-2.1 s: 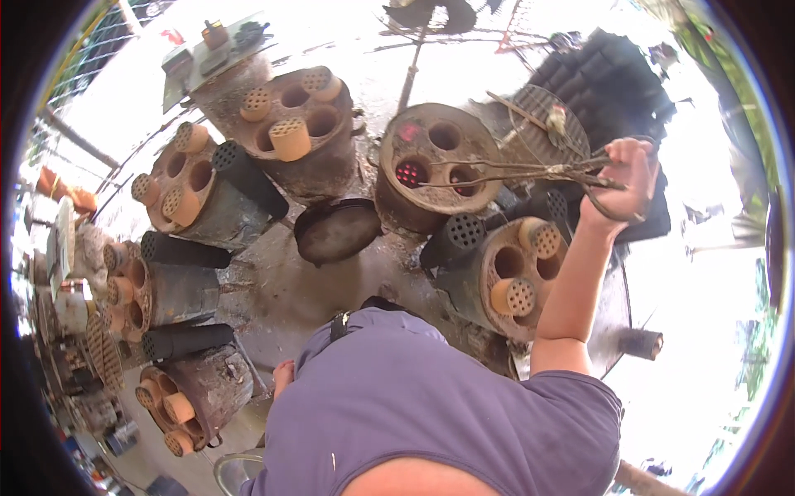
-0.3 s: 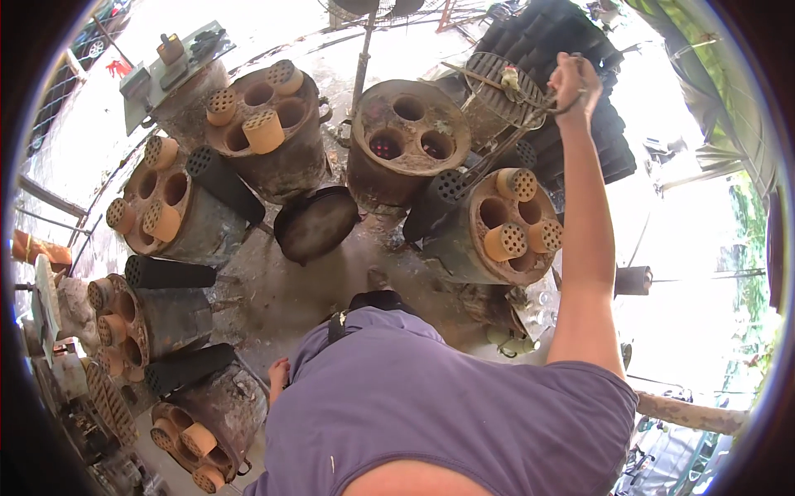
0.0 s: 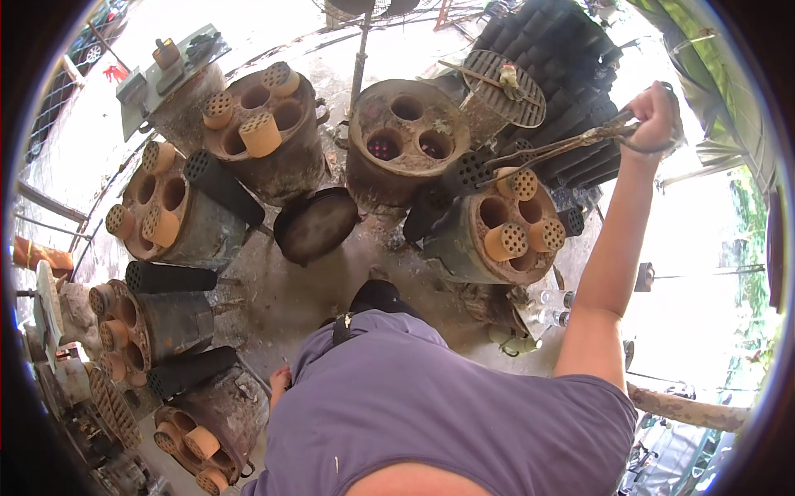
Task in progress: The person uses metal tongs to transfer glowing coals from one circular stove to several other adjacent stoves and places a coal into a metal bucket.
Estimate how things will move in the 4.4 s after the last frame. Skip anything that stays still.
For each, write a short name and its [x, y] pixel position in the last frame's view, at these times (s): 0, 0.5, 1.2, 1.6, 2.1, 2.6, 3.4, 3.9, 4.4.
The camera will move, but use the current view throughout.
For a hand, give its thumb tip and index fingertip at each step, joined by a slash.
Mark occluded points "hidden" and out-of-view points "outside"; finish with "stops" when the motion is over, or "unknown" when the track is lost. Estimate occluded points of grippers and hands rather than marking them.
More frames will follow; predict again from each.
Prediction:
long metal tongs: [578, 140] [550, 93] [535, 72] [523, 63] [514, 56] [550, 83] [623, 205] [619, 162] [602, 122]
black honeycomb coal briquette: [467, 174] [452, 128] [446, 130] [443, 133] [439, 137] stops
left hand: [286, 370]/[287, 365] [284, 337]/[282, 333] [290, 305]/[289, 302] [291, 292]/[291, 289] [293, 274]/[292, 272] [295, 280]/[295, 277] [275, 302]/[277, 297] [274, 309]/[277, 306] [303, 286]/[302, 283]
right hand: [653, 83]/[651, 100] [600, 63]/[597, 78] [570, 53]/[572, 65] [551, 52]/[554, 60] [530, 48]/[540, 53] [622, 76]/[612, 71] [690, 246]/[685, 238] [661, 170]/[660, 172] [636, 94]/[636, 100]

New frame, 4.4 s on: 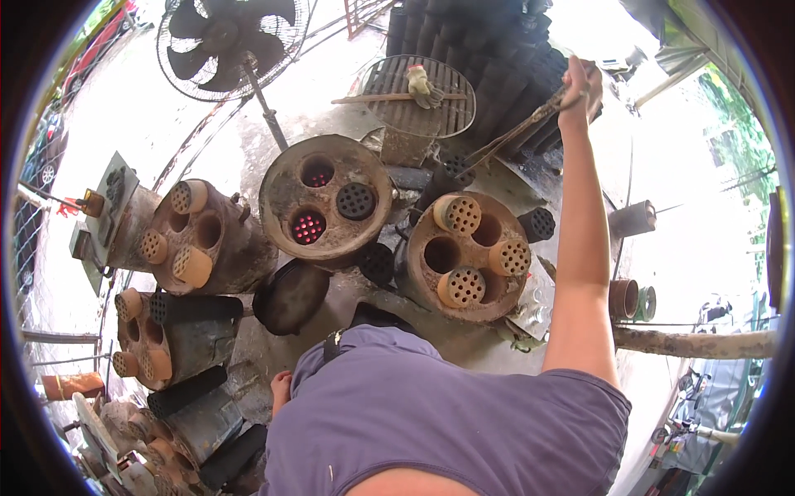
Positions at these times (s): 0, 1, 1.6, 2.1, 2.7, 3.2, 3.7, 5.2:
long metal tongs: [534, 120] [375, 131] [282, 169] [320, 148] [638, 267] [638, 258] [623, 201] [308, 102]
black honeycomb coal briquette: [453, 172] [341, 194] [315, 218] [308, 224] stops
black honeycomb coal briquette: [537, 224] [537, 224] [537, 224] [537, 224] [537, 224] [537, 224] [539, 226] [316, 168]
left hand: [289, 375]/[288, 371] [293, 396]/[292, 391] [300, 418]/[299, 413] [302, 412]/[301, 408] [276, 354]/[276, 347] [275, 354]/[276, 351] [281, 357]/[283, 352] [317, 417]/[316, 413]
right hand: [573, 62]/[575, 70] [440, 9]/[452, 41] [277, 93]/[286, 100] [354, 27]/[368, 39] [698, 273]/[693, 274] [687, 257]/[683, 258] [667, 166]/[668, 178] [307, 37]/[316, 42]

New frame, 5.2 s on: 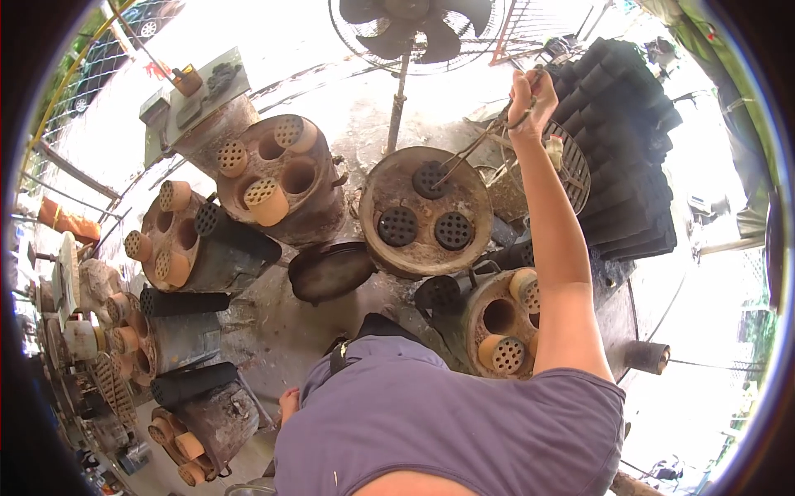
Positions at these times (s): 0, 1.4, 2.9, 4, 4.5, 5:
long metal tongs: [487, 134] [522, 153] [557, 140] [510, 85] [503, 75] [498, 81]
left hand: [297, 392]/[297, 388] [269, 360]/[271, 355] [284, 300]/[285, 300] [286, 306]/[288, 303] [284, 313]/[285, 311] [286, 315]/[288, 313]
right hand: [519, 75]/[523, 85] [577, 106]/[572, 126] [616, 105]/[617, 122] [560, 79]/[552, 79] [524, 66]/[536, 78] [522, 75]/[537, 86]

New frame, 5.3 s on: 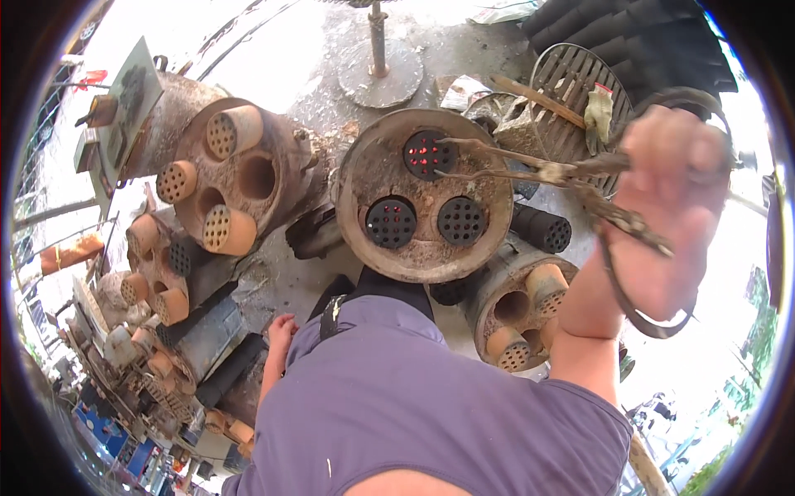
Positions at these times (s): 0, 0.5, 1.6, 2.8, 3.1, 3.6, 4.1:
long metal tongs: [559, 175] [540, 337] [449, 369] [479, 412] [461, 407] [445, 416] [428, 421]
left hand: [291, 320]/[293, 314] [293, 319]/[294, 313] [293, 334]/[294, 328] [294, 330]/[295, 323] [289, 331]/[288, 324] [284, 345]/[285, 338] [289, 351]/[290, 345]
right hand: [707, 236]/[696, 157] [666, 464]/[696, 376] [502, 432]/[546, 405] outside/[624, 465] [572, 488]/[588, 463] [544, 482]/[545, 468] [530, 487]/[524, 477]

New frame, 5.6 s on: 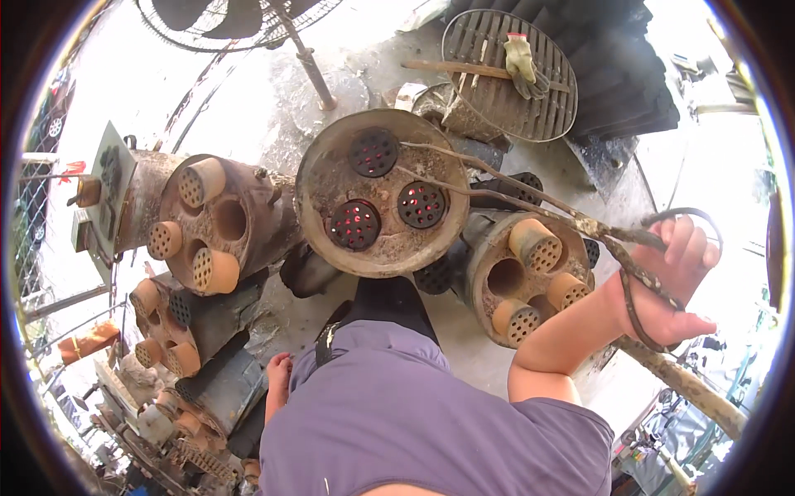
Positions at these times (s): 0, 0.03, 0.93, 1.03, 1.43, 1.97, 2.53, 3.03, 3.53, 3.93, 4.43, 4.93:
long metal tongs: [584, 224] [584, 218] [596, 230] [597, 240] [572, 260] [443, 217] [493, 429] [411, 359] [400, 310] [395, 324] [384, 311] [370, 369]
left hand: [288, 358]/[288, 352] [287, 356]/[287, 351] [291, 331]/[293, 326] [291, 333]/[293, 327] [299, 348]/[299, 341] [319, 385]/[318, 379] [345, 401]/[346, 397] [357, 414]/[356, 408] [393, 431]/[391, 426] [397, 429]/[396, 424] [415, 440]/[415, 435] [408, 441]/[406, 436]
right hand: [710, 346]/[706, 252] [710, 337]/[704, 246] [725, 312]/[701, 247] [722, 330]/[704, 261] [699, 364]/[688, 274] [436, 204]/[454, 158] outside [398, 370]/[416, 373] [373, 307]/[392, 307] [366, 327]/[385, 325] [352, 316]/[370, 313] [349, 394]/[364, 387]

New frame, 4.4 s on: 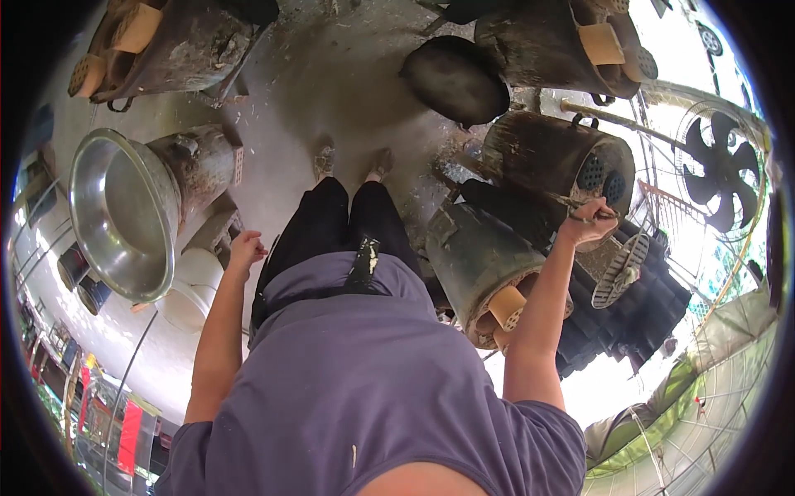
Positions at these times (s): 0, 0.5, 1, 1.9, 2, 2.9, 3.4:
long metal tongs: [553, 198] [547, 200] [361, 180] [413, 263] [413, 297] [417, 302] [426, 304]
left hand: [257, 239]/[261, 235] [254, 229]/[258, 223] [375, 169]/[391, 183] [404, 242]/[405, 234] [375, 225]/[378, 221] [337, 254]/[340, 247] [332, 235]/[337, 231]
right hand: [606, 197]/[601, 209] [606, 212]/[595, 220] [356, 228]/[365, 212] [409, 273]/[401, 269] [413, 302]/[406, 302] [424, 310]/[416, 307] [396, 324]/[394, 321]

